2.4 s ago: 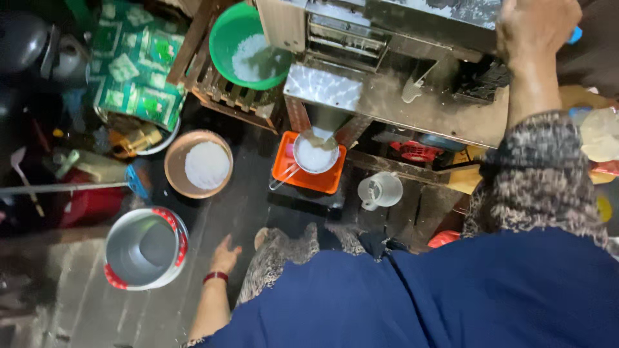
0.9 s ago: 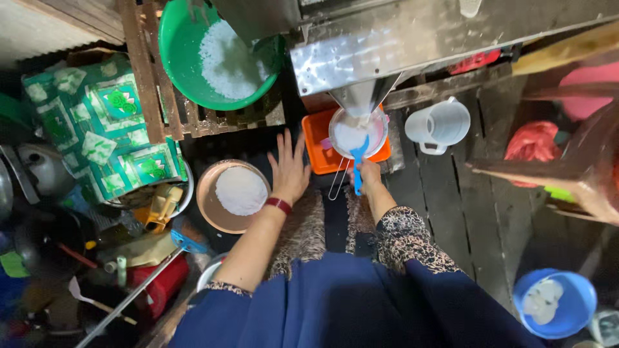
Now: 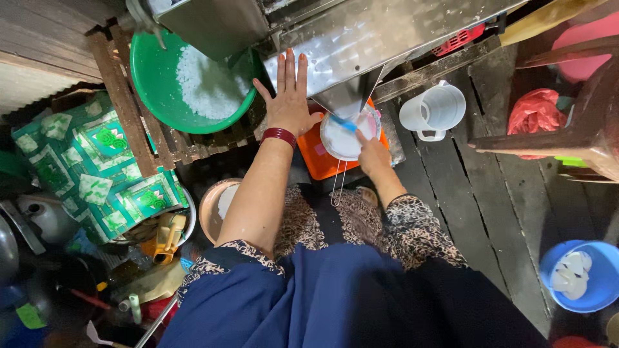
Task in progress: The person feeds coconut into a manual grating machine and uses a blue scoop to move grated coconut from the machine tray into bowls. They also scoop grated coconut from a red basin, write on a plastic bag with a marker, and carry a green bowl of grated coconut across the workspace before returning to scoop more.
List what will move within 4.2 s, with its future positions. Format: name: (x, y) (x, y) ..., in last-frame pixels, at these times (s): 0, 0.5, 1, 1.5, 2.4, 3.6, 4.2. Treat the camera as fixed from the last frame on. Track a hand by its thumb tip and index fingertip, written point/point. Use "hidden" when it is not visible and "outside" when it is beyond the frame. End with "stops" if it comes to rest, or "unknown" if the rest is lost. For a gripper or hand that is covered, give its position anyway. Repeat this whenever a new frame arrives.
blue plastic scoop: (348, 127) (366, 145) (354, 139) (357, 132) (363, 139) (359, 134) (350, 140)
left hand: (324, 119)/(299, 55) (319, 108)/(304, 53) (314, 110)/(304, 56) (312, 107)/(301, 53) (318, 112)/(304, 53) (319, 119)/(302, 53) (319, 121)/(303, 53)
right hand: (362, 146)/(354, 122) (362, 153)/(362, 141) (356, 154)/(355, 131) (372, 152)/(366, 129) (363, 160)/(367, 143) (363, 146)/(361, 131) (362, 151)/(357, 136)

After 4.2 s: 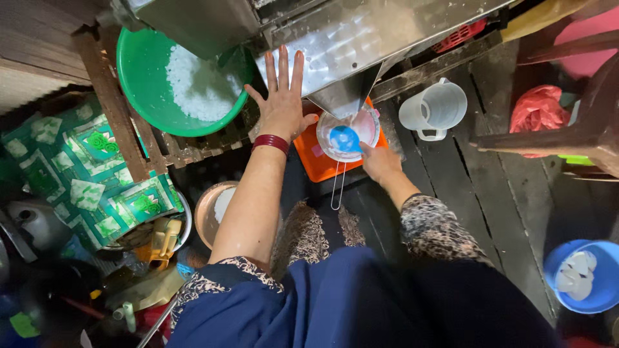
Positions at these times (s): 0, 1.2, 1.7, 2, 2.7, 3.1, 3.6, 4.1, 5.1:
blue plastic scoop: (348, 141) (345, 136) (361, 136) (358, 138) (365, 159) (367, 133) (349, 146) (363, 153) (266, 143)
left hand: (316, 122)/(298, 52) (318, 124)/(300, 55) (319, 126)/(303, 57) (318, 125)/(302, 57) (321, 123)/(306, 53) (318, 120)/(288, 79) (345, 191)/(338, 161) (333, 195)/(322, 164) (275, 192)/(251, 171)
right hand: (361, 152)/(356, 137) (350, 147)/(351, 133) (368, 148)/(368, 133) (367, 156)/(366, 134) (370, 160)/(355, 154) (376, 161)/(378, 136) (353, 168)/(352, 147) (370, 171)/(365, 157) (284, 156)/(271, 155)

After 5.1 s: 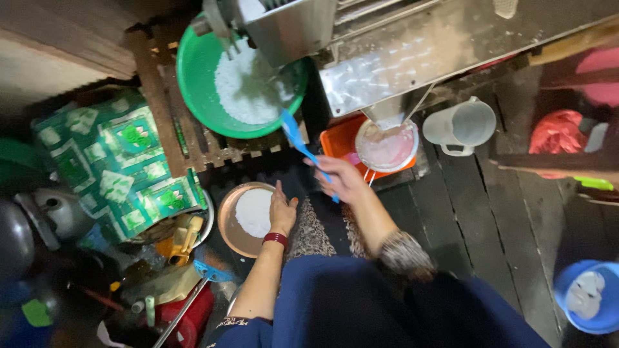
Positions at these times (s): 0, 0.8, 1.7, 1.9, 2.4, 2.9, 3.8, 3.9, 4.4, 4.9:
blue plastic scoop: (303, 148) (392, 158) (451, 154) (486, 136) outside outside outside outside outside outside
left hand: (300, 196)/(278, 174) (359, 210)/(347, 182) (342, 60)/(350, 25) outside outside outside stops
right hand: (320, 161)/(306, 160) (399, 178)/(398, 160) (457, 177)/(452, 164) (496, 159)/(489, 147) outside outside outside outside outside outside

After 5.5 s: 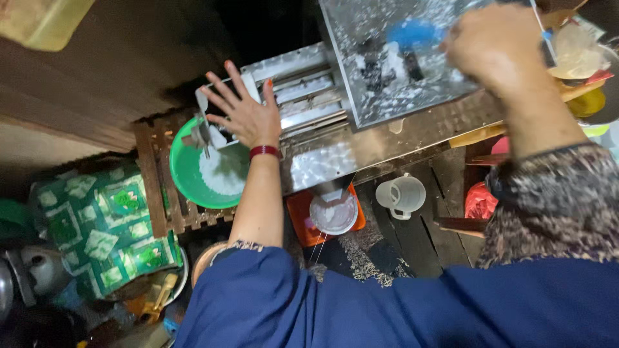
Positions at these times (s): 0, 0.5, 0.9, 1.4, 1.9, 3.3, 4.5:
blue plastic scoop: (421, 36) (523, 159) (431, 269) (382, 248) (505, 279) (292, 199) (355, 347)
green plastic bowl: (211, 166) (211, 166) (211, 166) (211, 166) (211, 166) (211, 166) (313, 273)
red plastic basin: (572, 216) (572, 216) (572, 216) (572, 216) (572, 216) (221, 259) (218, 171)
left hand: (268, 82)/(226, 63) (263, 188)/(242, 162) (154, 296)/(144, 298) (236, 256)/(232, 238) (234, 246)/(224, 228) (195, 299)/(198, 289) (216, 192)/(203, 194)
right hand: (451, 55)/(464, 52) (488, 176)/(481, 160) (414, 256)/(397, 253) (366, 245)/(352, 245) (490, 255)/(486, 243) (286, 218)/(285, 224) (348, 317)/(346, 320)

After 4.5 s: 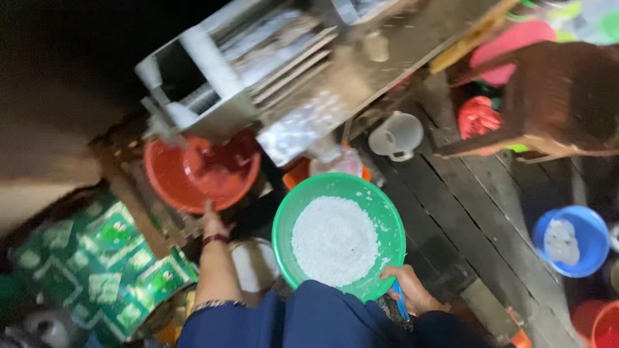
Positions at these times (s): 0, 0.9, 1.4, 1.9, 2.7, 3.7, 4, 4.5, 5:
blue plastic scoop: (399, 298) (474, 291) (480, 309) (593, 319) outside outside outside outside outside
green plastic bowl: (339, 238) (608, 253) outside outside outside outside outside outside outside
left hand: (209, 193)/(195, 200) (456, 140)/(446, 134) (571, 248)/(555, 249) (604, 257)/(595, 258) outside outside outside outside outside
right hand: (384, 272)/(382, 275) (503, 276)/(497, 276) (509, 310)/(506, 311) (618, 314)/(609, 312) outside outside outside outside outside

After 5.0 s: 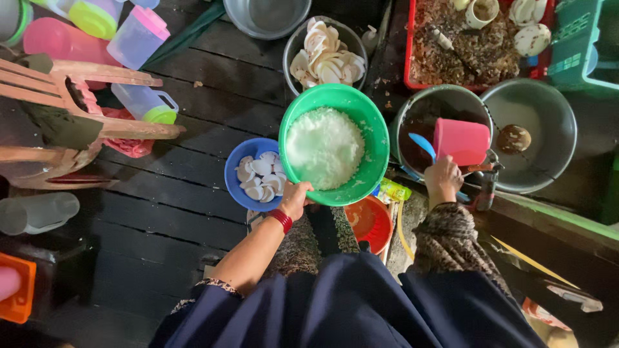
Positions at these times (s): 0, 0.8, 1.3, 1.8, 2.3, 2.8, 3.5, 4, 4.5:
blue plastic scoop: (426, 148) (382, 191) (441, 110) (178, 144) outside outside outside outside outside
green plastic bowl: (334, 145) (342, 142) (307, 164) (138, 222) outside outside outside outside outside
pink water dipper: (460, 142) (400, 146) (461, 112) hidden hidden hidden hidden hidden hidden
left hand: (313, 185)/(310, 175) (325, 183)/(323, 171) (294, 209)/(293, 203) (139, 267)/(125, 254) outside outside outside outside outside
right hand: (433, 159)/(439, 160) (395, 191)/(401, 185) (427, 119)/(444, 129) (194, 164)/(193, 161) outside outside outside outside outside

